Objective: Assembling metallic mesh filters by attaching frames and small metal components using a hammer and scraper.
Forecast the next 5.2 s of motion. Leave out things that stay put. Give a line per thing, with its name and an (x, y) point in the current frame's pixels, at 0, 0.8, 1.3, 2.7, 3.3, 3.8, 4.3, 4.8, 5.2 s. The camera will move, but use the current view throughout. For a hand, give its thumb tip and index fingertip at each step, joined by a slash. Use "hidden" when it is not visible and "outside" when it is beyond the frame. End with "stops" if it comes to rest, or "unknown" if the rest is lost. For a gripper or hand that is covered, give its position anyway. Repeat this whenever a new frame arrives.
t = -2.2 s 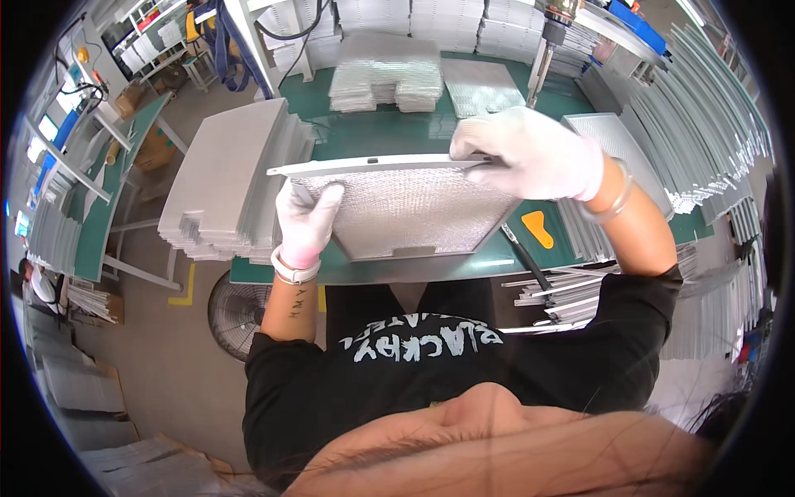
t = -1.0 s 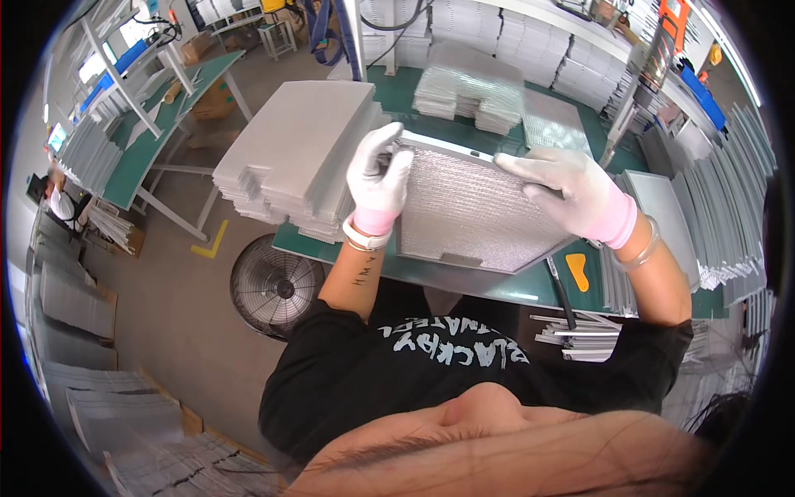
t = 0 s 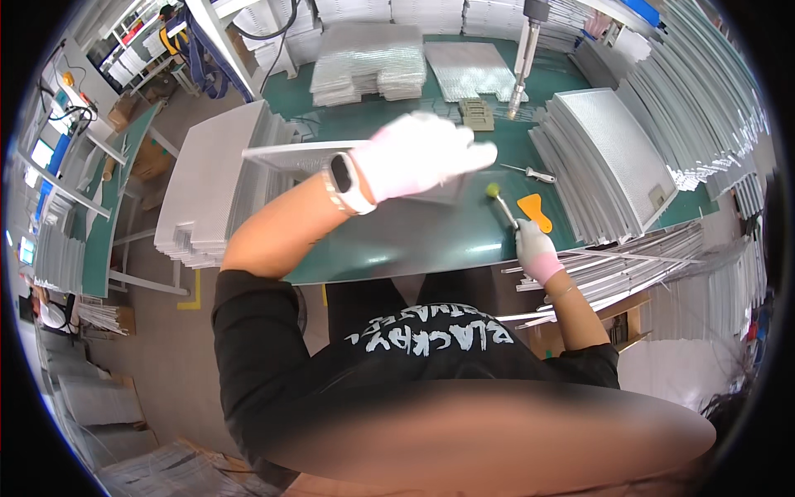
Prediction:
framed metal mesh filter: (354, 168) (365, 148) (366, 146) (374, 133) (420, 207) (610, 146) stops
hammer with yellow-green tip: (511, 217) (592, 142) (524, 154) (500, 206) stops
orange hanging power drill: (535, 10) (535, 10) (535, 10) (540, 11) outside stops
fine notched mesh sheet: (209, 176) (209, 176) (209, 176) (209, 176) (209, 176) (209, 176) (204, 176) (200, 169) (175, 142)
left hand: (449, 155)/(479, 139) (465, 142)/(460, 123) (470, 141)/(462, 123) (476, 153)/(467, 146) (300, 117)/(316, 124) (292, 180)/(286, 155) (214, 235)/(188, 231) (191, 222)/(171, 212) (160, 242)/(140, 219)
right hand: (521, 237)/(523, 222) (574, 187)/(587, 138) (557, 194)/(543, 149) outside (518, 198)/(532, 166) (668, 201)/(677, 190) (662, 192)/(675, 186) (656, 242)/(670, 234) (567, 237)/(570, 225)

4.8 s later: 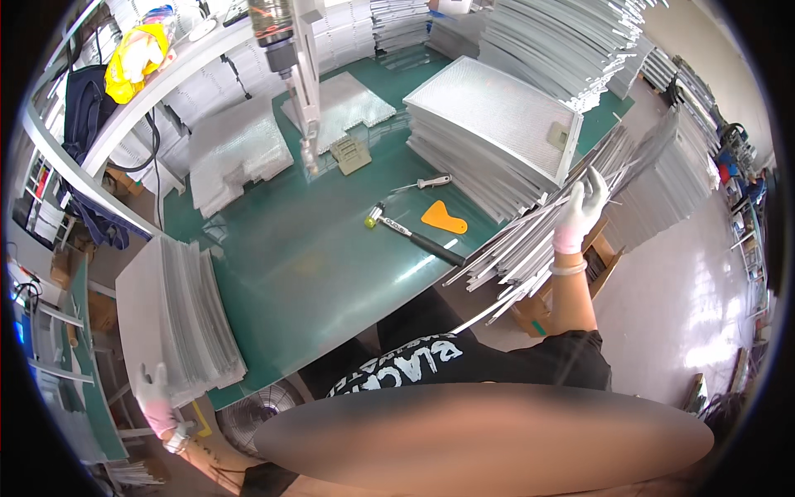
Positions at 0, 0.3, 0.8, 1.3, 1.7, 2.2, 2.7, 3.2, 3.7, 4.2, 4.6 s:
fine notched mesh sheet: (140, 317) (107, 307) (197, 319) (213, 279) (321, 246) (302, 264) (291, 266) (291, 266) (292, 265) (296, 263) (290, 258)
fine notched mesh sheet: hidden hidden (168, 328) (212, 305) (231, 296) (135, 302) (151, 329) stops
coarse notched mesh sheet: (236, 143) (236, 143) (236, 143) (236, 143) (236, 143) (236, 143) (236, 143) (229, 138) (227, 134) (215, 135) (217, 168)
left hand: (155, 369)/(137, 366) (138, 402)/(114, 388) (151, 430)/(132, 418) (259, 395)/(205, 392) (186, 359)/(163, 353) (120, 417)/(113, 416) (165, 390)/(144, 390) (304, 312)/(285, 294) (306, 304)/(284, 289) (308, 293)/(287, 265) (310, 302)/(287, 279)
right hand: (580, 184)/(591, 168) (481, 233)/(475, 224) (303, 198)/(297, 197) (298, 265)/(283, 260) (401, 219)/(385, 208) (354, 235)/(355, 204) (275, 139)/(295, 122) (275, 144)/(290, 129) (261, 110)/(274, 104) (266, 86)/(266, 60) (272, 107)/(257, 97)

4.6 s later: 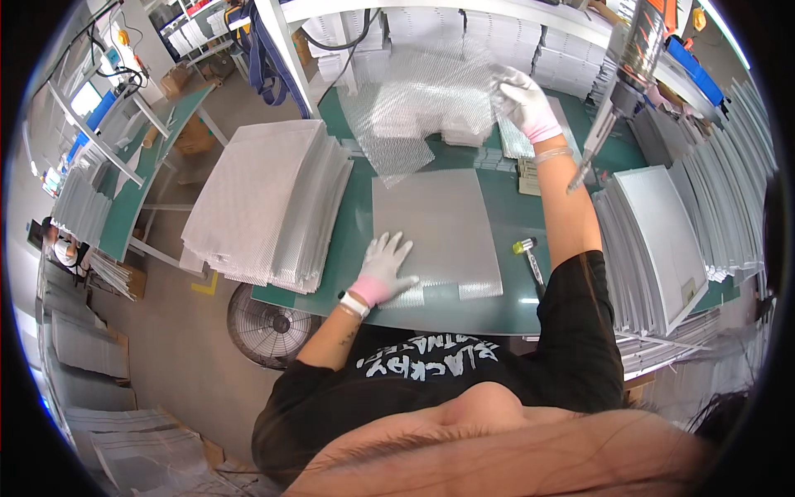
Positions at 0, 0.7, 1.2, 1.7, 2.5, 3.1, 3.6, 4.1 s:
coarse notched mesh sheet: (422, 106) (433, 220) (433, 227) (430, 223) (446, 234) (446, 234) (446, 234) hidden
coarse notched mesh sheet: (515, 134) (515, 134) (515, 134) (515, 134) (534, 119) (554, 73) (447, 204) (444, 234)
left hand: (414, 274)/(408, 240) (396, 252)/(366, 220) (398, 255)/(370, 226) (395, 258)/(368, 231) (400, 277)/(392, 240) (414, 250)/(399, 216) (391, 256)/(375, 225) (413, 270)/(392, 234)
right hand: (501, 91)/(492, 72) (496, 275)/(500, 248) (487, 275)/(493, 250) (486, 277)/(491, 251) (509, 139)/(528, 141) (554, 139)/(579, 125) (511, 266)/(538, 224) (490, 282)/(509, 252)

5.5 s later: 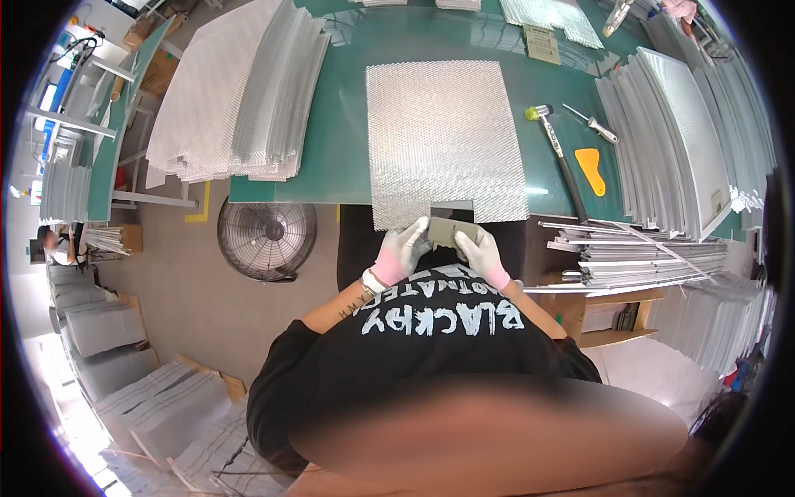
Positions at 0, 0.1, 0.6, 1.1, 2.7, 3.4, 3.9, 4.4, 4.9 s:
coarse notched mesh sheet: (445, 139) (445, 139) (445, 139) (445, 139) (449, 121) (440, 106) (440, 106) (440, 106) (447, 101)
small olive metal plate: (451, 231) (451, 231) (447, 231) (454, 222) (469, 193) (450, 164) (450, 164) (450, 164) (456, 156)
bendable aluminum frame strip: hidden hidden hidden hidden hidden (569, 262) (453, 257) (449, 291) (443, 276)
left hand: (426, 230)/(434, 224) (427, 233)/(435, 227) (435, 224)/(444, 232) (428, 277)/(441, 270) (464, 172)/(483, 156) (469, 254)/(480, 243) (282, 225)/(307, 204) (376, 232)/(378, 218) (391, 78)/(369, 69)
right hand: (456, 232)/(452, 235) (456, 230)/(451, 237) (476, 217)/(466, 221) (452, 235)/(444, 225) (463, 246)/(460, 240) (496, 248)/(494, 235) (626, 268)/(608, 252) (581, 93)/(571, 96) (494, 96)/(505, 90)

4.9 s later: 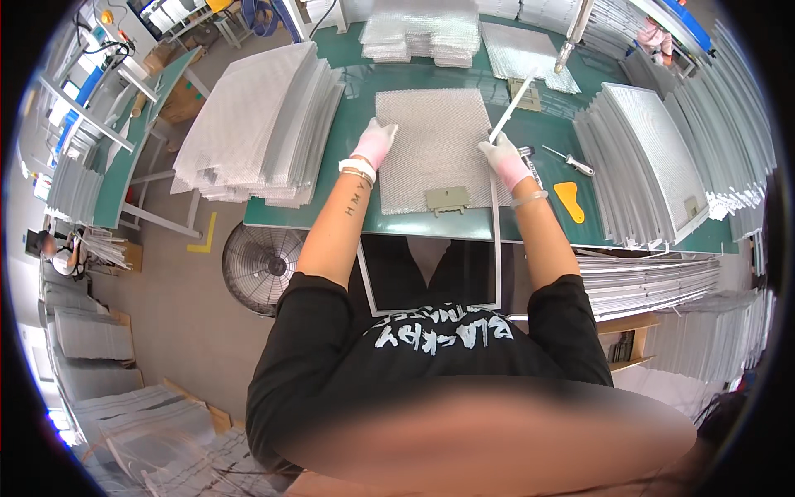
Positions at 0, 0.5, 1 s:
coarse notched mesh sheet: (436, 148) (421, 163) (400, 119)
small olive metal plate: (446, 199) (403, 217) (390, 164)
bendable aluminum frame strip: (437, 309) (445, 311) (483, 293)
left hand: (387, 127)/(368, 119) (457, 248)/(465, 256) (441, 158)/(454, 155)
right hand: (477, 140)/(487, 135) (481, 192)/(484, 179) (478, 214)/(479, 188)

